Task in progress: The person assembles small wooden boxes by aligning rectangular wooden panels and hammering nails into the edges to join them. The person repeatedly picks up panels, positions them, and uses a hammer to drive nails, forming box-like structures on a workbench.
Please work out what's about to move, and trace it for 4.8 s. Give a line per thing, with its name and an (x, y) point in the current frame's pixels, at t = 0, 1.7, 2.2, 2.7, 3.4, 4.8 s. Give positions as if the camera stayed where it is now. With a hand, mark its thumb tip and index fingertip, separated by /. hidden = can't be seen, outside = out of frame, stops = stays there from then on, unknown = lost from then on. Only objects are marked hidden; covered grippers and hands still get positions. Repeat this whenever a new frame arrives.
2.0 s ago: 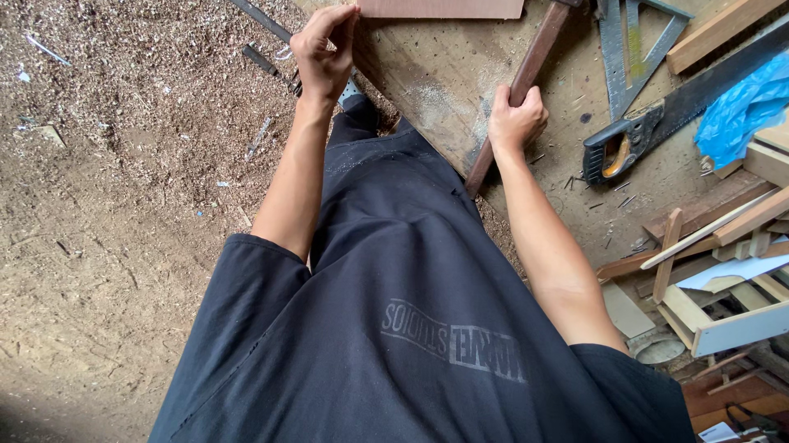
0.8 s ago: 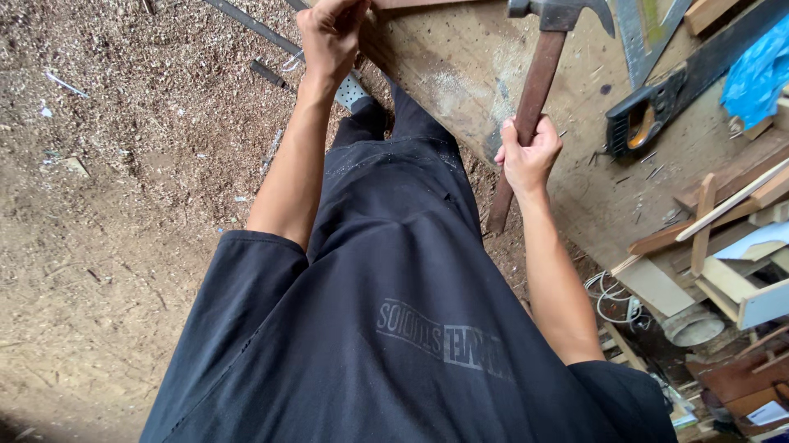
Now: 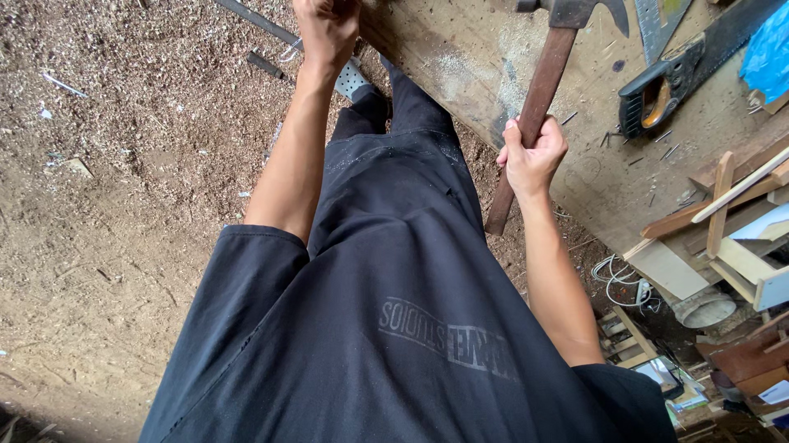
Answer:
claw hammer with wooden handle: (540, 96) (491, 81) (488, 84) (445, 73) (436, 59) (446, 42)
left hand: outside/(348, 14) outside unknown
right hand: (510, 121)/(517, 124) (477, 106)/(491, 94) (476, 105)/(488, 94) (436, 88)/(447, 80) (430, 86)/(434, 75) (440, 77)/(446, 74)

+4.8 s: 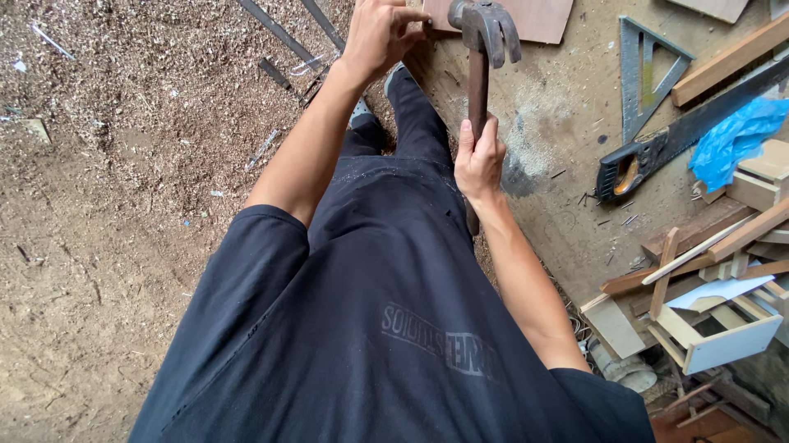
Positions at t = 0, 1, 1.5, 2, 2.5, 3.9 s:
claw hammer with wooden handle: (477, 96) (462, 95) (460, 97) (456, 98) stops
left hand: (423, 35)/(426, 15) (416, 32)/(417, 16) (417, 29)/(417, 25) (416, 30)/(419, 23) (416, 32)/(418, 29) (402, 28)/(424, 24)
right hand: (467, 122)/(470, 121) (455, 116)/(461, 117) (457, 120)/(459, 120) (452, 122)/(455, 113) (448, 122)/(450, 120) (452, 120)/(457, 122)

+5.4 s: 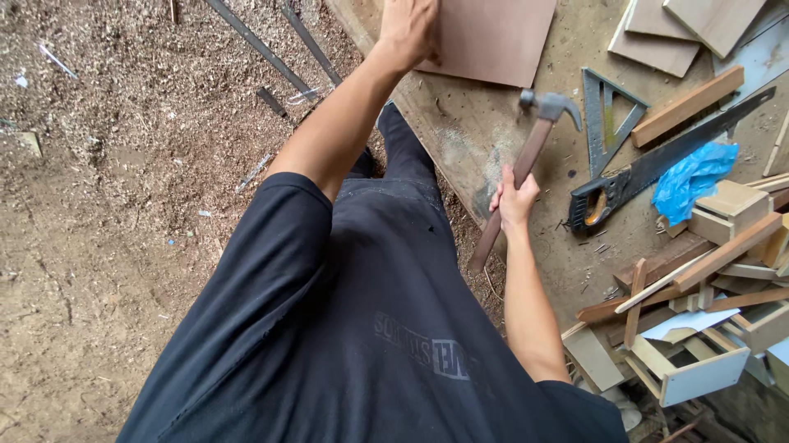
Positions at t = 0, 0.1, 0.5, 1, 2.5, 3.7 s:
claw hammer with wooden handle: (524, 166) (531, 165) (514, 189) stops
pinkish plywood panel with nails: (488, 37) (488, 37) (488, 37) (456, 57) (489, 159) (480, 136)
L-shaped joined plywood panels: hidden hidden hidden outside (452, 85) (452, 76)
right hand: (507, 163)/(507, 172) (511, 168)/(511, 177) (511, 161)/(530, 163) (449, 130)/(446, 31) (495, 141)/(540, 58) (529, 160)/(559, 66)

